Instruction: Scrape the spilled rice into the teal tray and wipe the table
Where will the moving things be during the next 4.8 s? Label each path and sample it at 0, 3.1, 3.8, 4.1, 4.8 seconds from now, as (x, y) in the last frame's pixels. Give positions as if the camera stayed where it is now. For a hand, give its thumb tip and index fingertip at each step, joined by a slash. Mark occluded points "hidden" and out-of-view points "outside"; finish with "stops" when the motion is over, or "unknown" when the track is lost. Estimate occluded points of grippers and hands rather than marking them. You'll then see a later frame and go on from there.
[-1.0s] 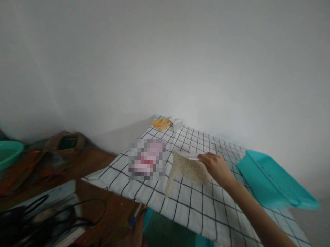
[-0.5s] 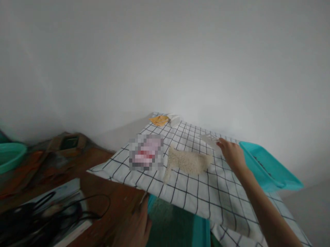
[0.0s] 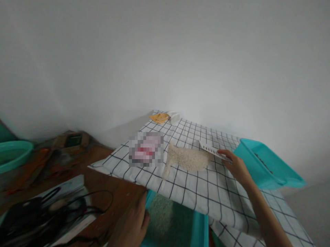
white slotted plastic scraper: (211, 151) (189, 151) (219, 161) (209, 172) (207, 187)
teal tray holding rice: (175, 222) hidden (179, 229) (178, 234) (176, 235)
pile of white rice: (188, 158) (188, 167) (186, 171) (179, 170) (183, 171)
right hand: (223, 159)/(218, 153) (200, 152)/(196, 153) (229, 167)/(222, 162) (219, 180)/(212, 179) (220, 194)/(211, 190)

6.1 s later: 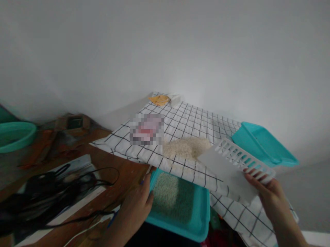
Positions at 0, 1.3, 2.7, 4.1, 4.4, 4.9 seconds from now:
white slotted plastic scraper: (235, 168) (214, 176) (203, 165) (249, 167) (238, 167) (234, 181)
teal tray holding rice: (177, 203) (174, 207) (173, 208) (173, 204) (177, 206) (179, 209)
left hand: (149, 190)/(149, 175) (148, 190)/(149, 174) (144, 192)/(145, 175) (144, 191)/(147, 179) (148, 193)/(151, 180) (152, 195)/(152, 181)
right hand: (244, 174)/(242, 173) (226, 178)/(222, 176) (213, 168)/(213, 166) (254, 173)/(253, 173) (243, 176)/(240, 176) (242, 192)/(237, 193)

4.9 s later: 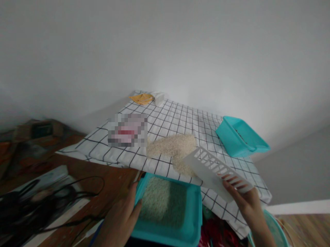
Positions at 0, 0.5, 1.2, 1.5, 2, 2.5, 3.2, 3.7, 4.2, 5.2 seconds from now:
white slotted plastic scraper: (217, 173) (213, 189) (215, 145) (216, 160) (215, 181) (221, 177) (214, 151) (214, 173) (214, 189) (210, 148)
left hand: (138, 200)/(138, 185) (140, 195)/(139, 181) (136, 198)/(142, 181) (135, 199)/(140, 179) (137, 196)/(140, 178) (137, 197)/(140, 178) (137, 196)/(138, 181) (137, 197)/(140, 179) (137, 196)/(136, 181) unknown
right hand: (223, 182)/(220, 184) (225, 198)/(224, 195) (220, 153)/(216, 151) (223, 168)/(217, 163) (223, 193)/(215, 187) (229, 187)/(221, 182) (221, 159)/(216, 155) (220, 181)/(214, 177) (220, 198)/(211, 194) (216, 156)/(211, 155)

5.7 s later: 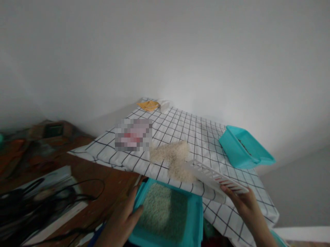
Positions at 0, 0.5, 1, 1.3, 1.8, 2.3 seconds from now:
white slotted plastic scraper: (215, 178) (211, 202) (213, 145) (209, 152) (214, 184) (210, 207)
right hand: (220, 187)/(214, 182) (224, 207)/(216, 203) (219, 150)/(216, 150) (215, 159)/(211, 157) (218, 190)/(211, 185) (226, 209)/(216, 206)

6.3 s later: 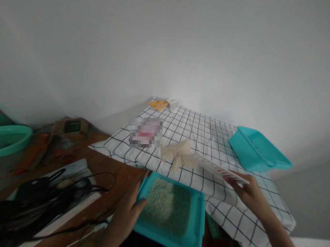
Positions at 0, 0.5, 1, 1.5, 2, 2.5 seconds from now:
white slotted plastic scraper: (216, 169) (211, 199) (210, 146) (219, 175) (229, 193) (212, 151)
right hand: (225, 177)/(216, 172) (226, 204)/(212, 197) (216, 152)/(212, 149) (224, 181)/(213, 174) (231, 199)/(220, 190) (218, 159)/(212, 155)

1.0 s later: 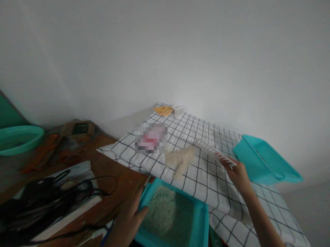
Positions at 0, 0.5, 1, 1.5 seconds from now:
white slotted plastic scraper: (214, 154) (225, 185) (235, 205) (217, 159)
right hand: (221, 161)/(217, 157) (230, 192)/(217, 184) (237, 212)/(225, 202) (223, 168)/(217, 164)

